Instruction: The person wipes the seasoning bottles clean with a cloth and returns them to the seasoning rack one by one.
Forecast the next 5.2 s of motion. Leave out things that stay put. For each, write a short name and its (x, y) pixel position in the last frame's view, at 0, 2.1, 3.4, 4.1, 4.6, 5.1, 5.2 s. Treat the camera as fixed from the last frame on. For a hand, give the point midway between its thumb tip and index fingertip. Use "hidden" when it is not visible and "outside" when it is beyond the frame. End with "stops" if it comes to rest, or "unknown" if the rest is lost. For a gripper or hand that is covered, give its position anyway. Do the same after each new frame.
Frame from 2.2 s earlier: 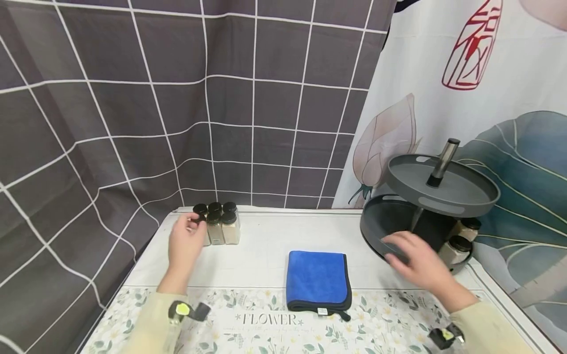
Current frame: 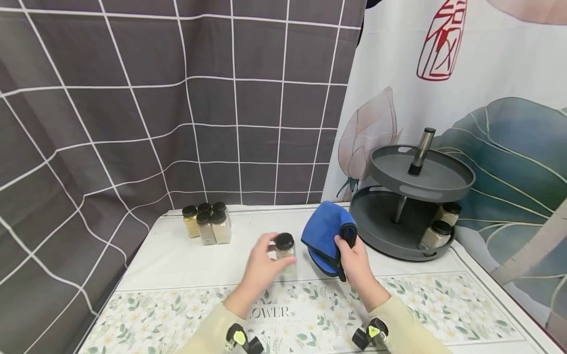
blue cloth with black trim: (326, 236) (311, 254) hidden (311, 249) stops
black-capped jar of grayish-white seasoning: (284, 250) (295, 268) (295, 266) (294, 266) (288, 260) stops
left hand: (292, 247) (307, 264) (299, 263) (296, 265) (293, 263) stops
right hand: (342, 232) (319, 272) unknown

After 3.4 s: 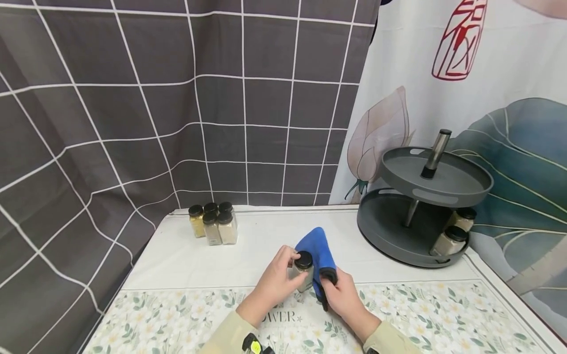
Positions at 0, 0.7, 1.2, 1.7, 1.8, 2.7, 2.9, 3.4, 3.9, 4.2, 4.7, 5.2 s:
blue cloth with black trim: hidden (318, 251) (317, 253) (313, 256) (314, 254) (314, 255) (312, 258) (314, 269) (322, 258) (312, 252) (312, 253) (339, 235)
black-capped jar of grayish-white seasoning: (303, 270) (302, 271) (296, 264) (295, 265) (296, 267) (297, 265) (296, 266) (293, 254) (277, 241) (295, 280) (303, 277) (293, 250)
left hand: (307, 267) (303, 269) (301, 267) (301, 263) (299, 265) (301, 268) (298, 264) (293, 253) (283, 241) (309, 267) (317, 276) (300, 251)

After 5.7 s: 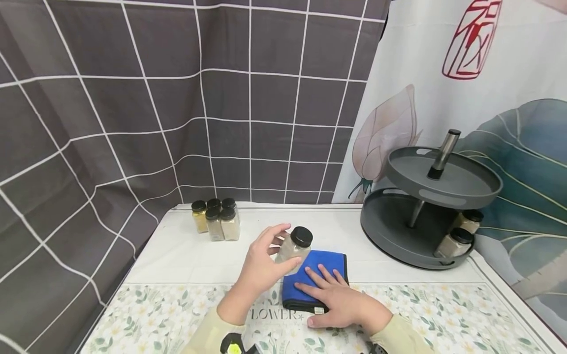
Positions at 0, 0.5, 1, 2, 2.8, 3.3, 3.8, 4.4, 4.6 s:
black-capped jar of grayish-white seasoning: (294, 249) (314, 271) (395, 227) (413, 238) (430, 244) (455, 244) (461, 239) (466, 239) (466, 239)
left hand: (300, 243) (324, 269) (308, 260) (301, 256) (302, 259) (301, 260) (298, 258) (218, 212) (217, 215)
right hand: (304, 297) (320, 262) (403, 223) (416, 232) (433, 238) (465, 237) (475, 232) (329, 294) (316, 297)

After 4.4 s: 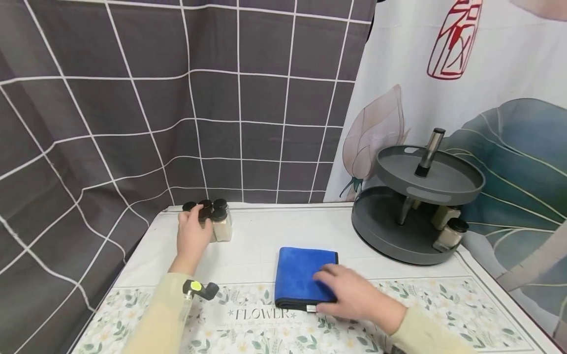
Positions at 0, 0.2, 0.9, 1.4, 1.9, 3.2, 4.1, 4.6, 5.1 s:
blue cloth with black trim: (304, 276) (306, 276) (309, 269) (353, 248) (357, 247) (309, 251) stops
black-capped jar of tan seasoning: (206, 220) (207, 221) (206, 226) (246, 244) (300, 277) (296, 271) stops
left hand: (209, 214) (208, 216) (207, 223) (251, 236) (307, 270) (304, 271) (300, 270) (301, 270) (296, 270)
right hand: (320, 292) (308, 295) (313, 281) (362, 242) (368, 239) (316, 265) (312, 268) stops

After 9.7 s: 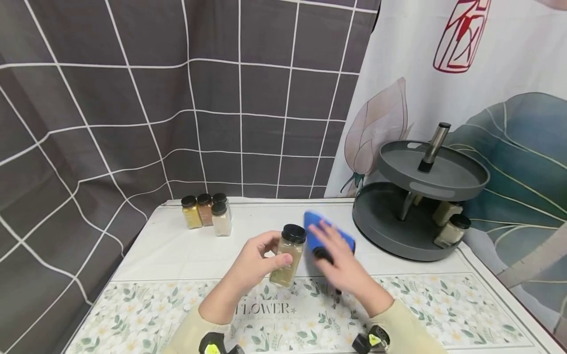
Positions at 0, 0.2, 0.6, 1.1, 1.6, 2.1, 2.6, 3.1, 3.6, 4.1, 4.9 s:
blue cloth with black trim: (326, 239) (322, 249) (312, 276) (312, 276) (312, 276) (312, 276) (312, 276) (312, 276) (301, 269) (310, 239) (296, 245)
black-capped jar of tan seasoning: (288, 256) (285, 254) (299, 267) (396, 227) (422, 234) (425, 235) (445, 234) (444, 236) (447, 232) stops
black-capped jar of white seasoning: (221, 220) (221, 220) (221, 220) (221, 220) (221, 220) (221, 220) (221, 220) (221, 220) (220, 216) (260, 241) (282, 258)
left hand: (297, 249) (295, 247) (310, 271) (296, 252) (291, 252) (287, 253) (283, 252) (244, 222) (223, 219) (266, 245) (288, 266)

